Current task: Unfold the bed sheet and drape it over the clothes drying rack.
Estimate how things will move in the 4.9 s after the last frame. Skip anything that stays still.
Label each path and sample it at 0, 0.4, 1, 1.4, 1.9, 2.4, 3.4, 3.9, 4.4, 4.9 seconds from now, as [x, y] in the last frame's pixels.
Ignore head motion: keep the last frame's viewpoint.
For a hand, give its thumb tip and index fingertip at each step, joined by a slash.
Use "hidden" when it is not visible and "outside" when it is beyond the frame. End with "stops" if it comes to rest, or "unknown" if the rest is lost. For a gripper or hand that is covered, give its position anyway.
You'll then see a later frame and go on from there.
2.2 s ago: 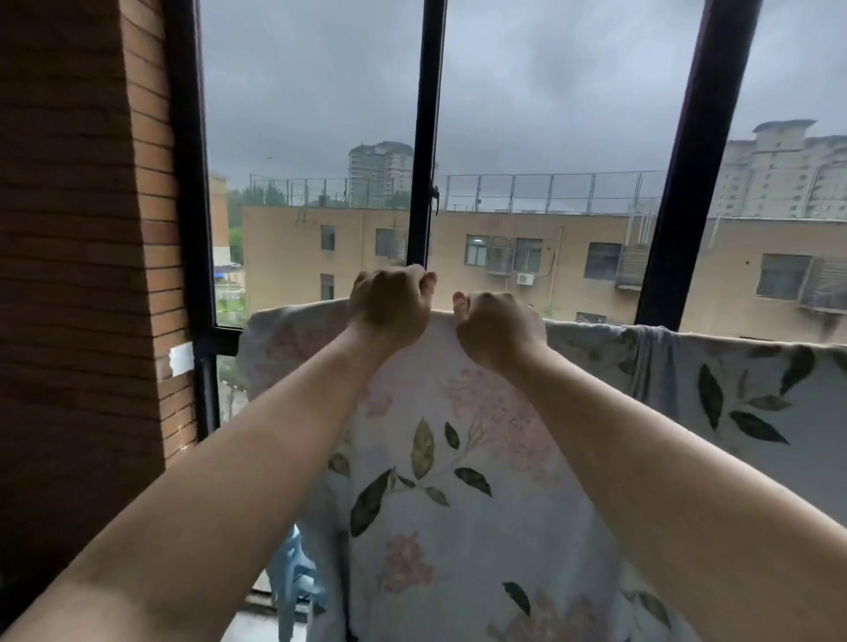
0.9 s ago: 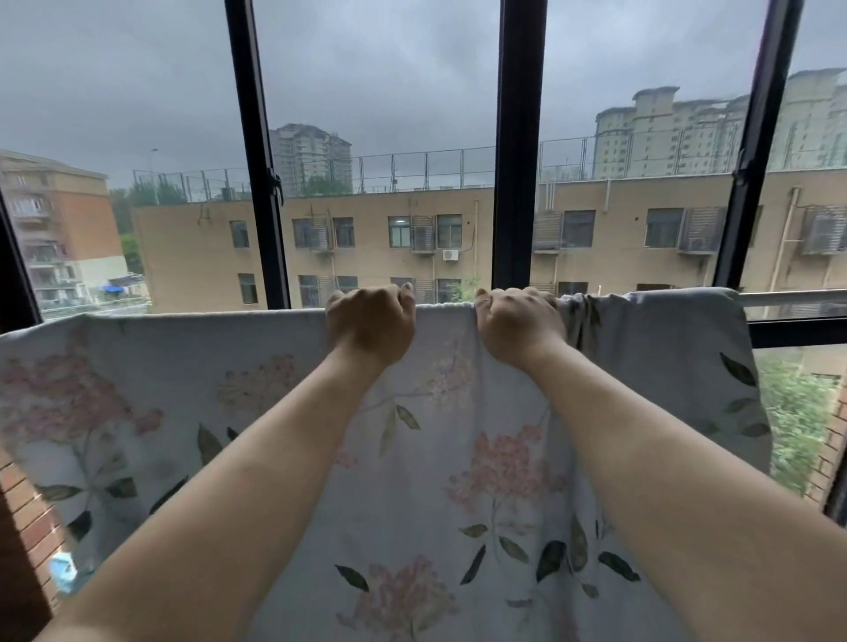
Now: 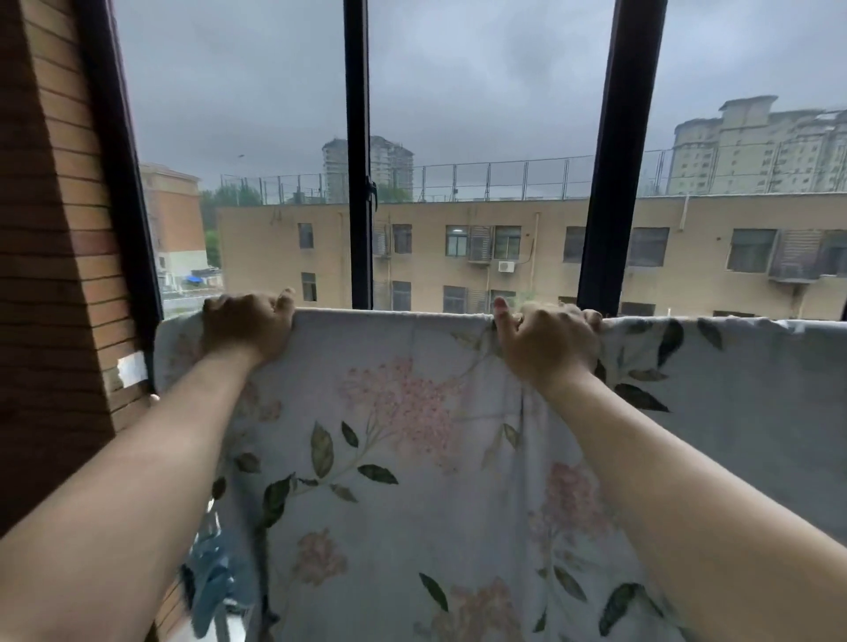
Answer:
white floral bed sheet: [476, 477] [443, 474] [409, 494] [468, 476] [512, 468] [482, 472] [489, 472] [527, 471] [538, 467] [655, 479]
left hand: [291, 291]/[275, 311] [271, 288]/[266, 302] [278, 289]/[276, 308] [355, 291]/[353, 321] [508, 299]/[479, 340] [494, 294]/[477, 312] [513, 295]/[491, 312] [582, 298]/[563, 311] [604, 302]/[593, 311] [733, 298]/[697, 318]
right hand: [507, 300]/[525, 327] [408, 301]/[433, 324] [316, 309]/[333, 312] [448, 305]/[464, 325] [685, 308]/[685, 329] [531, 303]/[546, 325] [541, 300]/[537, 323] [651, 305]/[642, 328] [792, 324]/[825, 329] outside/[793, 355]

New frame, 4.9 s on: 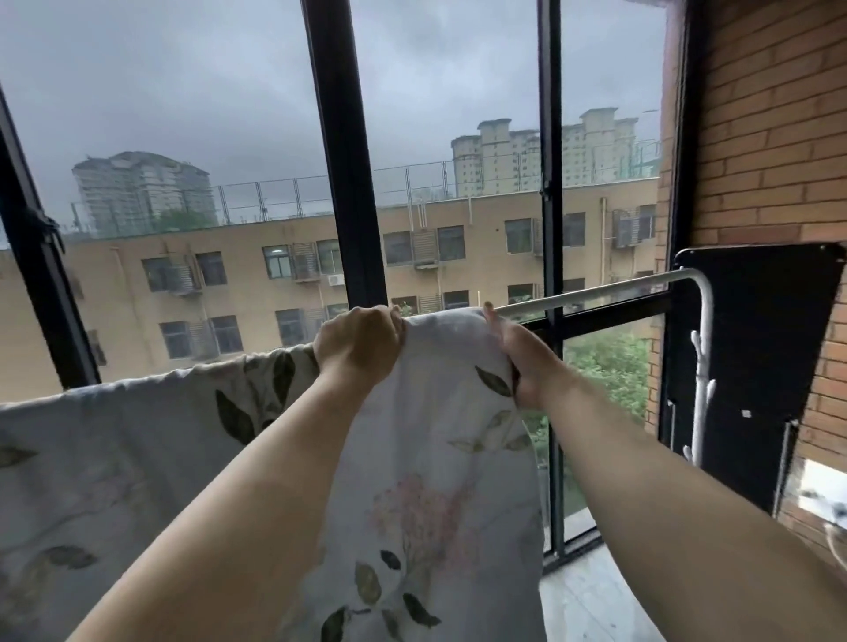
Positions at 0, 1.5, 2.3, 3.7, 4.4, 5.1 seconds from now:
white floral bed sheet: [364, 496] [367, 509] [441, 492] [473, 376] [572, 401] [589, 384]
left hand: [395, 302]/[384, 324] [352, 322]/[348, 307] [426, 302]/[436, 283] [601, 280]/[604, 290] [591, 271]/[601, 281] [585, 254]/[591, 272]
right hand: [482, 308]/[453, 341] [554, 292]/[575, 315] [591, 292]/[585, 287] [628, 265]/[651, 279] [678, 257]/[689, 268] [698, 251]/[698, 258]

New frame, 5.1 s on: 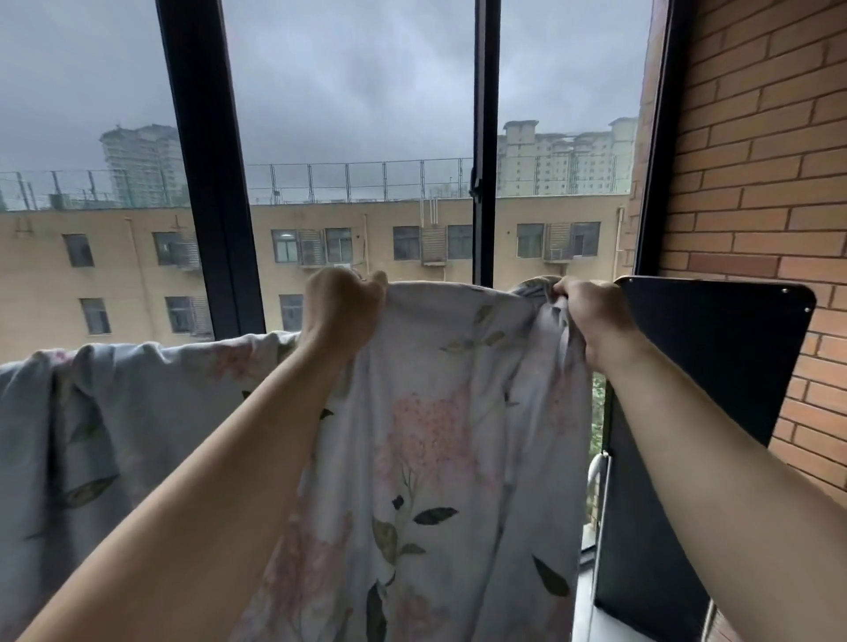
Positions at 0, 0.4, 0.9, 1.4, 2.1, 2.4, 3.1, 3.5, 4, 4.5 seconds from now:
white floral bed sheet: [337, 477] [359, 477] [383, 487] [389, 481] [402, 480] [401, 480] [398, 483] [393, 476] [420, 496] [360, 486]
left hand: [372, 277]/[368, 306] [452, 317]/[430, 331] [466, 286]/[468, 282] [485, 315]/[495, 315] [494, 310]/[495, 313] [495, 311]/[493, 314] [497, 308]/[496, 308] [499, 312]/[497, 307] [538, 322]/[521, 312] [539, 513]/[542, 465]
right hand: [553, 285]/[550, 297] [513, 325]/[558, 299] [508, 312]/[507, 300] [599, 285]/[593, 294] [634, 361]/[592, 335] [637, 341]/[628, 344] [610, 317]/[597, 338] [627, 275]/[617, 275] [652, 312]/[647, 305] [625, 445]/[622, 425]

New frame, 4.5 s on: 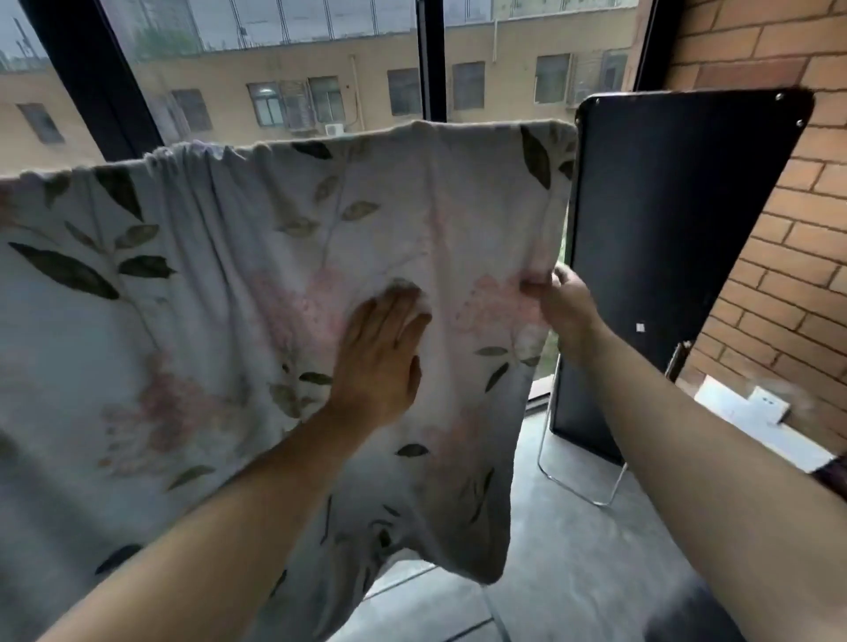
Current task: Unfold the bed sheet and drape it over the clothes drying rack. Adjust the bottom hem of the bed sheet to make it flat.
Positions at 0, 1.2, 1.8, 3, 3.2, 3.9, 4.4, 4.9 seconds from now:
white floral bed sheet: [271, 344] [361, 488] [371, 493] [371, 491] [371, 493] [387, 492] [390, 489] [418, 483]
left hand: [412, 360]/[421, 315] [435, 580]/[440, 585] [431, 556]/[437, 550] [419, 566]/[413, 563] [421, 565]/[425, 560] [444, 569]/[449, 563] [447, 566]/[444, 557] [435, 559]/[434, 552]
right hand: [519, 292]/[523, 272] [509, 556]/[504, 571] [504, 551]/[490, 556] [486, 556]/[485, 549] [484, 554]/[479, 556] [497, 537]/[472, 533] [494, 530]/[484, 531] [555, 523]/[545, 522]

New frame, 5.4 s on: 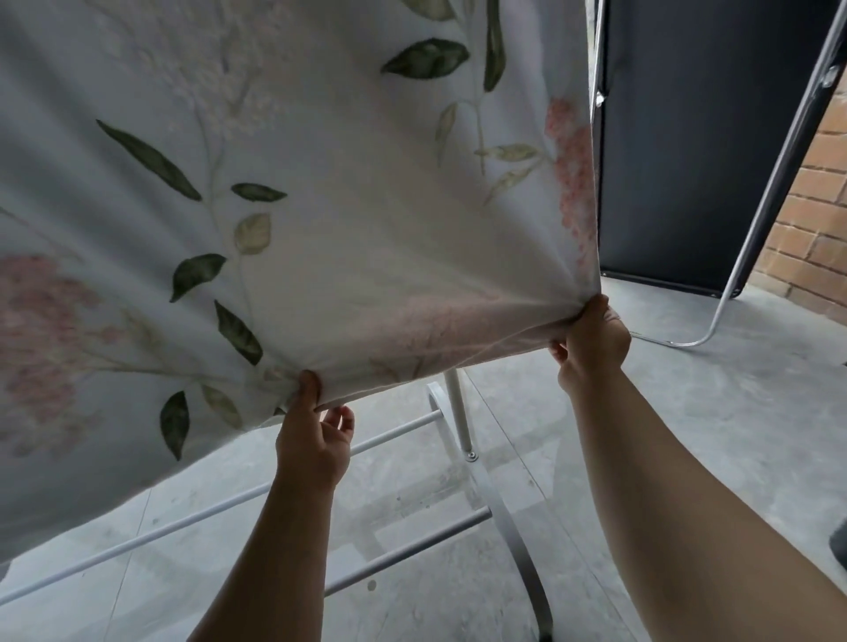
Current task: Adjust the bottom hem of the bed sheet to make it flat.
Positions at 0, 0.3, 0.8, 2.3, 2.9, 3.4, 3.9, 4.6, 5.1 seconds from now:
white floral bed sheet: [271, 212] [244, 222] [249, 219] [164, 245] [145, 260] [80, 292] [5, 322] outside outside
left hand: [322, 371]/[317, 379] [310, 390]/[305, 393] [203, 396]/[218, 400] [203, 456]/[202, 440] [153, 467]/[164, 453] [10, 503]/outside [36, 507]/[37, 515] outside outside
right hand: [602, 296]/[578, 298] [583, 310]/[560, 311] [613, 305]/[585, 305] [276, 444]/[292, 412] [257, 412]/[265, 410] [257, 397]/[277, 400] [86, 504]/[115, 487] [87, 439]/[104, 436] [121, 414]/[143, 419]

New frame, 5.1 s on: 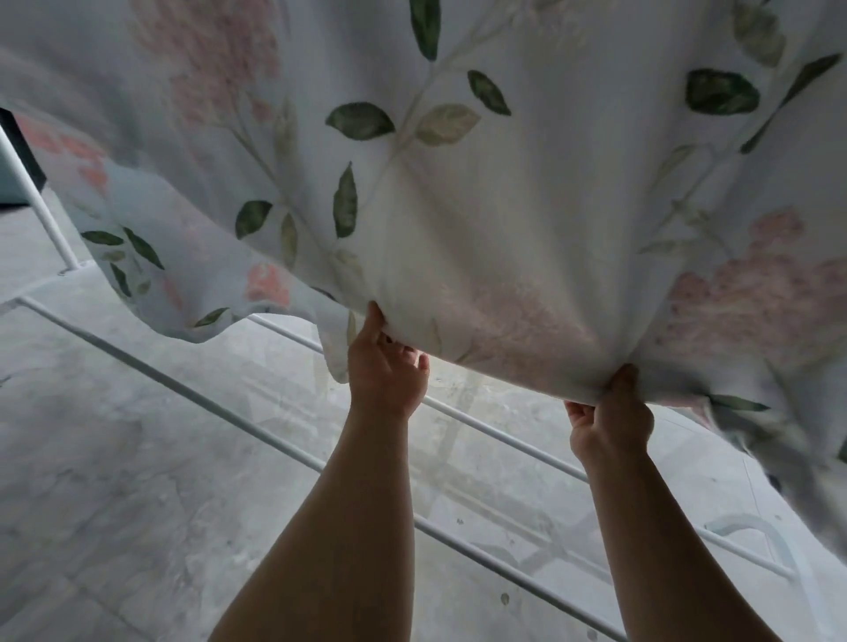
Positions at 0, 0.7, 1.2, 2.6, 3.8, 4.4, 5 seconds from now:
white floral bed sheet: [470, 199] [469, 205] [474, 174] [260, 48] [234, 102] [240, 109] [237, 101]
left hand: [388, 300]/[404, 293] [433, 319]/[441, 318] [376, 235]/[395, 235] [27, 61]/[77, 110] [9, 67]/[26, 77] [43, 111]/[63, 120] [60, 136]/[82, 142]
right hand: [619, 359]/[610, 368] [636, 363]/[637, 374] [631, 367]/[631, 379] [201, 235]/[214, 224] [271, 238]/[274, 231] [282, 242]/[267, 228] [277, 244]/[265, 230]

